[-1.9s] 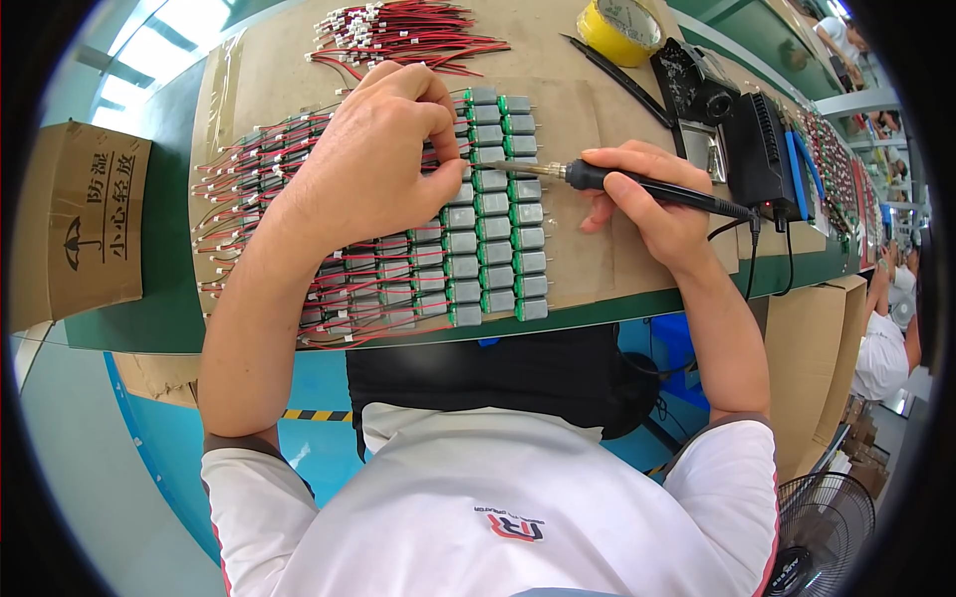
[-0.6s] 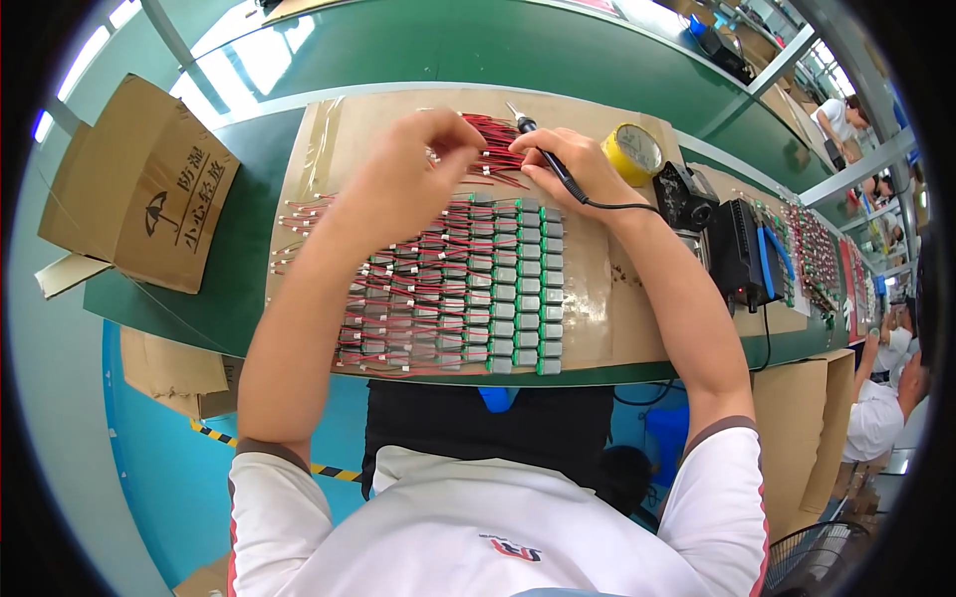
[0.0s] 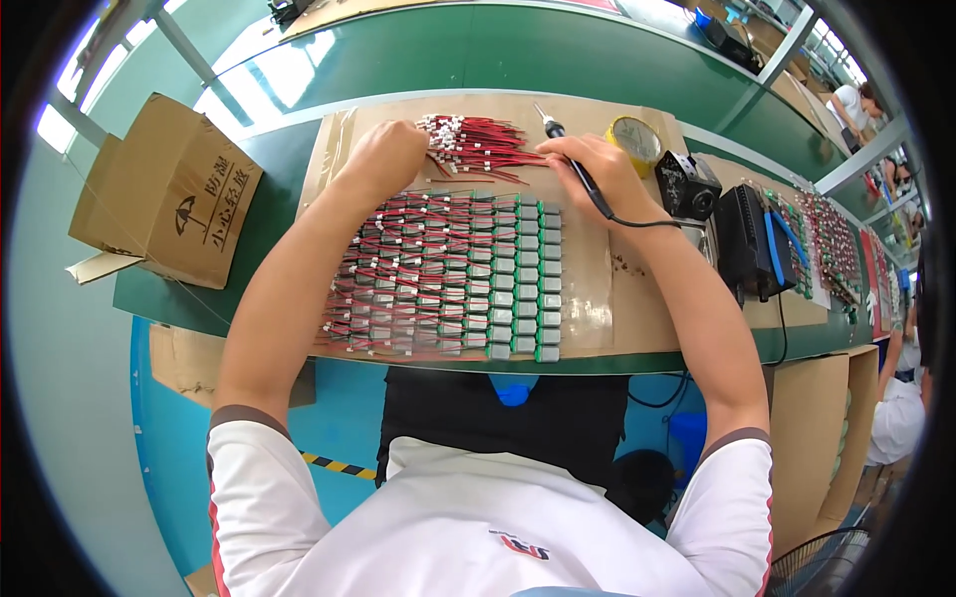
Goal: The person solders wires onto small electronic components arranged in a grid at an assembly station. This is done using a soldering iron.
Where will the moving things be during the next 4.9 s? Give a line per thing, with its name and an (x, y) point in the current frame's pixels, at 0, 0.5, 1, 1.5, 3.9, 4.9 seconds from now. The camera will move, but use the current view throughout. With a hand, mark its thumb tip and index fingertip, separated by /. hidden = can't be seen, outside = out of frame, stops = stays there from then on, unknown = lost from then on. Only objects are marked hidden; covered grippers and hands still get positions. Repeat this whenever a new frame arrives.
black soldering iron: (569, 154) (607, 181) (613, 176) (605, 190) (609, 260) (615, 258)
red and black wire with white connector: (435, 163) (437, 168) (534, 219) (531, 210) (480, 253) (480, 253)
left hand: (404, 149)/(410, 150) (442, 145)/(436, 138) (526, 230)/(523, 221) (537, 216)/(538, 211) (499, 255)/(486, 251) (500, 255)/(487, 251)
right hand: (556, 160)/(545, 149) (576, 187)/(576, 163) (572, 201)/(579, 160) (567, 222)/(570, 176) (610, 258)/(591, 243) (621, 254)/(599, 239)

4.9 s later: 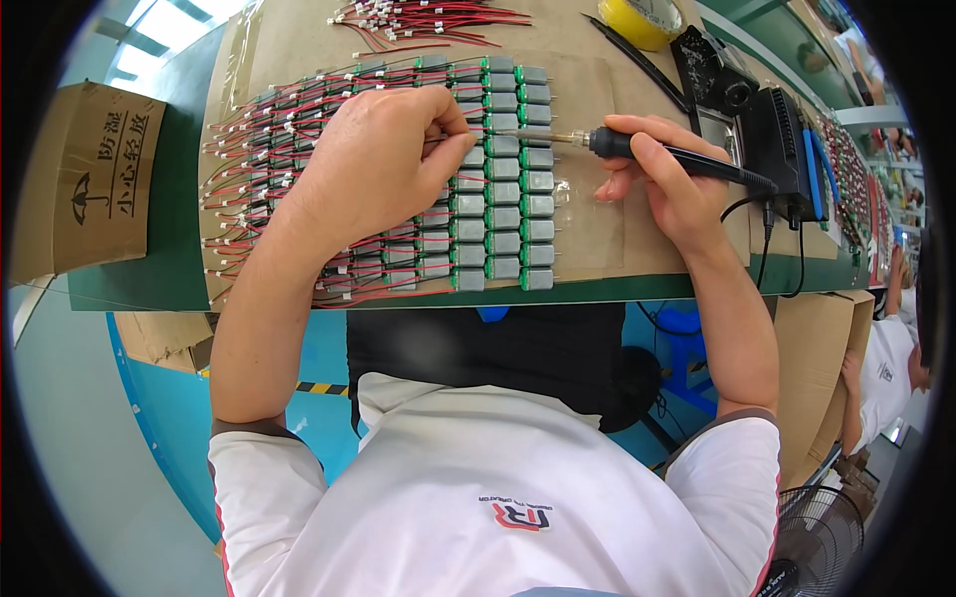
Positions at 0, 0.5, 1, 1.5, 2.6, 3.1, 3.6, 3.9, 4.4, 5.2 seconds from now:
black soldering iron: (627, 146) (627, 147) (627, 147) (627, 150) (621, 156) (621, 157) (629, 153) (637, 133) (518, 11) (492, 8)
left hand: (463, 139)/(444, 135) (463, 141)/(444, 136) (464, 152)/(448, 139) (456, 162)/(441, 150) (458, 150)/(438, 144) (454, 155)/(438, 144) (458, 150)/(438, 144) (453, 153)/(441, 147) stops
right hand: (637, 143)/(605, 120) (637, 142)/(606, 121) (639, 142)/(606, 122) (637, 144)/(605, 123) (626, 152)/(596, 133) (628, 153)/(598, 133) (638, 148)/(604, 127) (649, 127)/(613, 103) (483, 23)/outside (477, 23)/(453, 1)

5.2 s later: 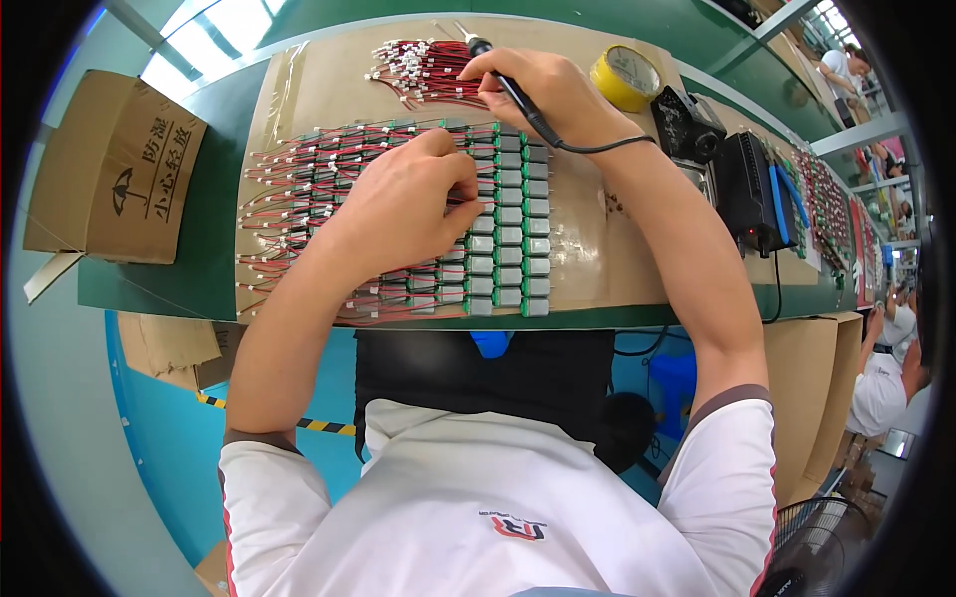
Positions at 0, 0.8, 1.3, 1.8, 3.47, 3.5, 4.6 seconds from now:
black soldering iron: (502, 79) (588, 151) (572, 163) (609, 186) (605, 221) (605, 221) (600, 213)
red and black wire with white connector: (456, 93) (492, 185) (484, 192) (445, 196) (449, 212) (449, 212) (448, 221)
left hand: (471, 207)/(458, 193) (496, 193)/(493, 180) (499, 199)/(498, 186) (468, 199)/(460, 193) (471, 212)/(460, 207) (471, 212)/(460, 207) (464, 224)/(455, 220)
right hand: (489, 92)/(471, 72) (547, 186)/(550, 143) (534, 194)/(533, 154) (603, 208)/(589, 147) (611, 223)/(584, 199) (610, 224)/(584, 200) (577, 229)/(561, 194)

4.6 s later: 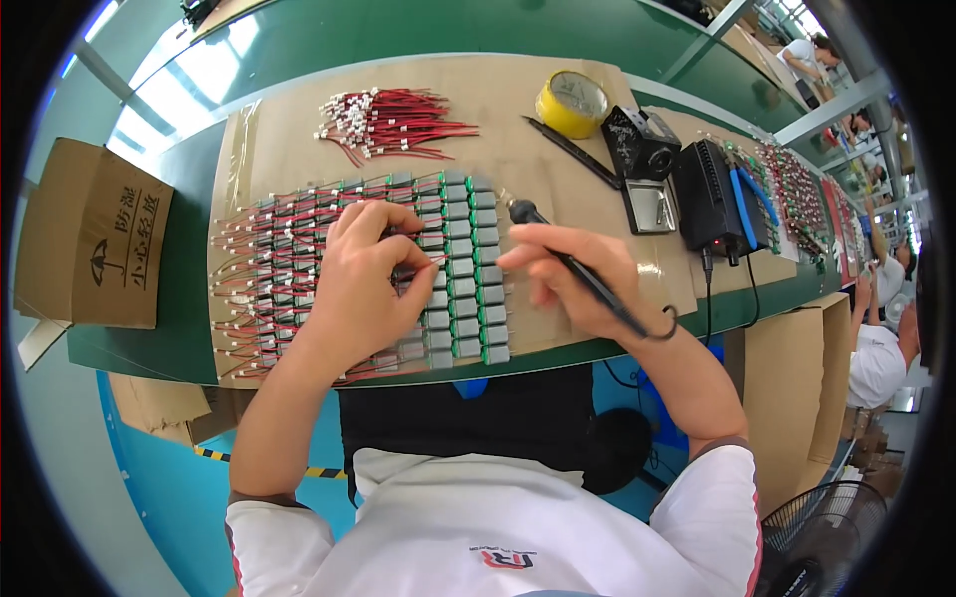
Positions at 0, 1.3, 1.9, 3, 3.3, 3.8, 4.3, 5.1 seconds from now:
black soldering iron: (553, 248) (501, 237) (565, 276) (565, 275) (562, 276) (570, 233) (481, 116) (522, 117)
red and black wire with white connector: hidden hidden hidden hidden hidden hidden (415, 144) (442, 146)
left hand: (422, 271)/(412, 269) (429, 264)/(416, 257) (425, 271)/(416, 266) (423, 270)/(415, 263) (423, 271)/(415, 263) (426, 271)/(417, 268) (429, 271)/(419, 266) (428, 266)/(422, 241)
right hand: (531, 267)/(511, 234) (485, 262)/(468, 214) (567, 281)/(546, 257) (567, 281)/(546, 257) (566, 281)/(545, 258) (575, 242)/(555, 205) (460, 138)/(451, 117) (500, 151)/(489, 119)

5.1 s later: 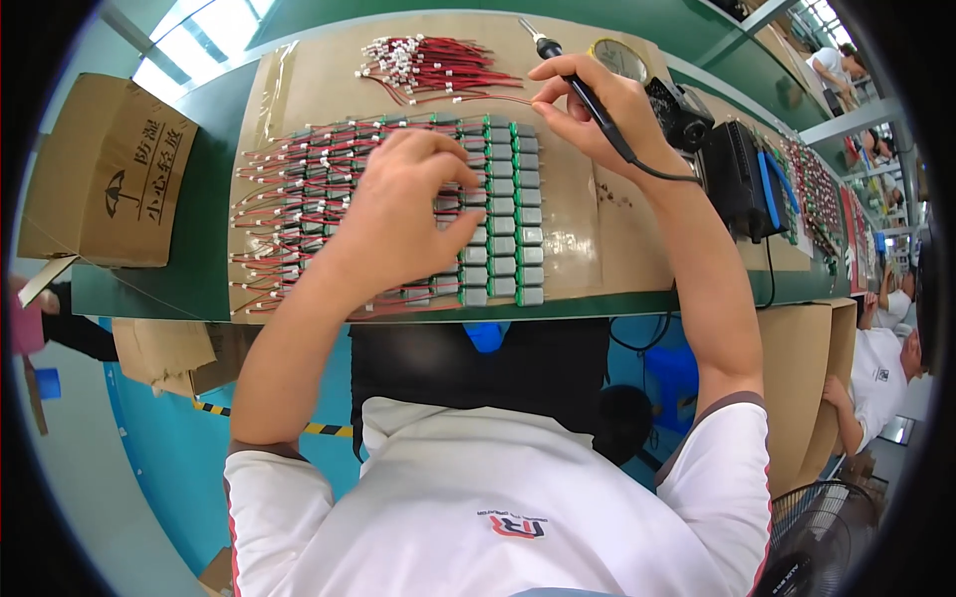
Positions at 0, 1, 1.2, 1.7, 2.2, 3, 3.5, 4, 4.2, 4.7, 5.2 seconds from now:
black soldering iron: (571, 79) (587, 193) (613, 216) (600, 234) (598, 235) (596, 238) (596, 238) (596, 238) (604, 233) stops
red and black wire with white connector: (490, 97) (444, 221) (442, 226) (439, 228) (438, 229) (438, 232) (438, 233) (438, 233) (438, 233) (438, 233) (441, 225)
left hand: (466, 210)/(464, 184) (468, 223)/(468, 219) stops
right hand: (546, 109)/(539, 76) (569, 221)/(558, 166) (614, 221)/(600, 182) (605, 235)/(586, 211) (604, 237)/(585, 213) (602, 243)/(584, 218) unknown

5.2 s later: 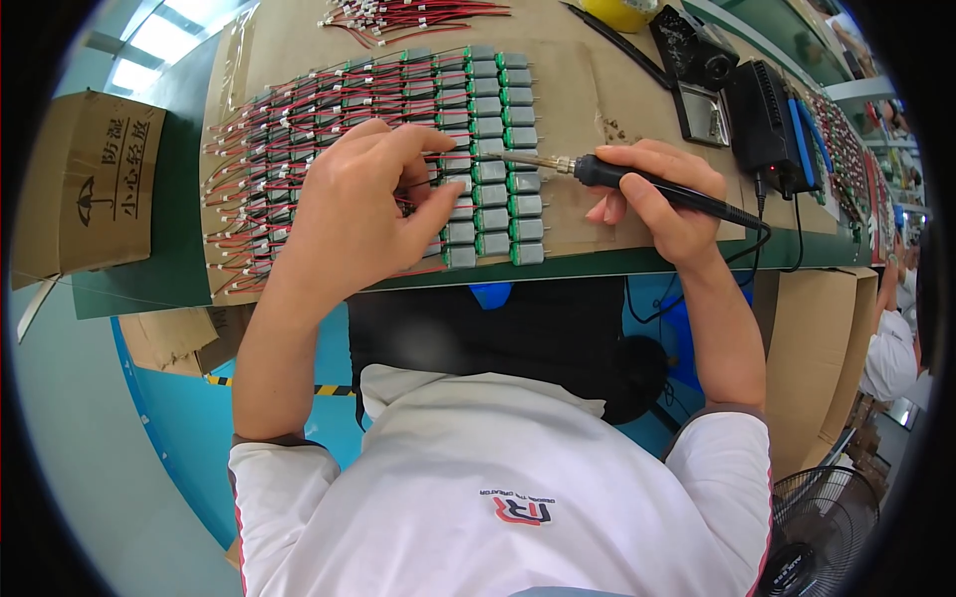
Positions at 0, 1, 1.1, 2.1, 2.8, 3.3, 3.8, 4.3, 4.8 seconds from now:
black soldering iron: (614, 182) (614, 189) (612, 191) hidden (624, 182) (601, 5) outside outside (564, 113)
red and black wire with white connector: (417, 176) (423, 189) (423, 190) (425, 193) (425, 194) (437, 193) hidden hidden hidden
red and black wire with white connector: hidden hidden hidden hidden hidden hidden (422, 18) (444, 25) (463, 149)
left hand: (441, 183)/(447, 159) (442, 186)/(430, 181) (442, 186)/(430, 180) (445, 187)/(430, 183) (445, 187)/(431, 183) (445, 190)/(434, 185) (451, 192)/(443, 187) (450, 192)/(439, 183) (437, 170)/(428, 129)

